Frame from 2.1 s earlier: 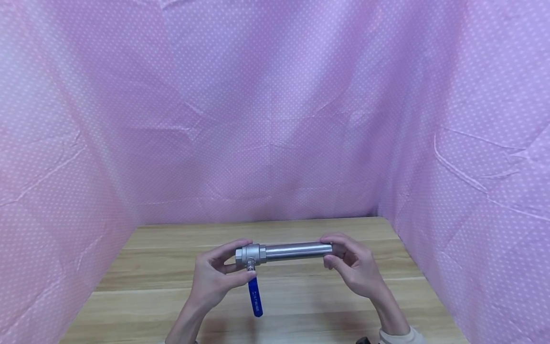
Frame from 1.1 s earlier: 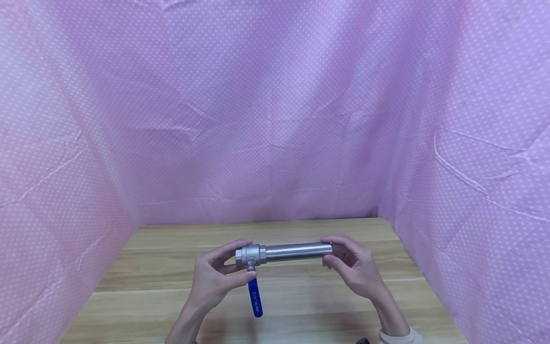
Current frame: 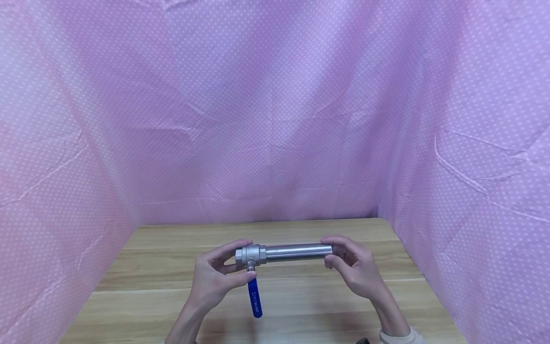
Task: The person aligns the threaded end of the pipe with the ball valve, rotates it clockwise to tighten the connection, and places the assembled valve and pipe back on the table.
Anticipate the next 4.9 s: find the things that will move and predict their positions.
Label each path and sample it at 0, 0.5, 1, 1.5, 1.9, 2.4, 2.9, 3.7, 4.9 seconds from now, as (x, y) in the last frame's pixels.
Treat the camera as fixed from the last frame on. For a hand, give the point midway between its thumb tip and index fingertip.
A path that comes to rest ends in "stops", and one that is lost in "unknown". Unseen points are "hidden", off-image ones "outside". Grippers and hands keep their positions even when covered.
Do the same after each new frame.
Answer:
steel ball valve with blue handle: (251, 256) (251, 256) (251, 255) (251, 256) (251, 258) (251, 258) (252, 258) (252, 257) (257, 271)
threaded steel pipe: (299, 251) (299, 252) (299, 251) (300, 252) (299, 252) (299, 253) (300, 254) (295, 253) (292, 269)
left hand: (249, 261) (249, 261) (249, 261) (249, 262) (249, 262) (249, 263) (250, 264) (250, 262) (256, 275)
right hand: (324, 254) (324, 252) (323, 254) (324, 256) (324, 255) (324, 255) (324, 255) (314, 255) (307, 273)

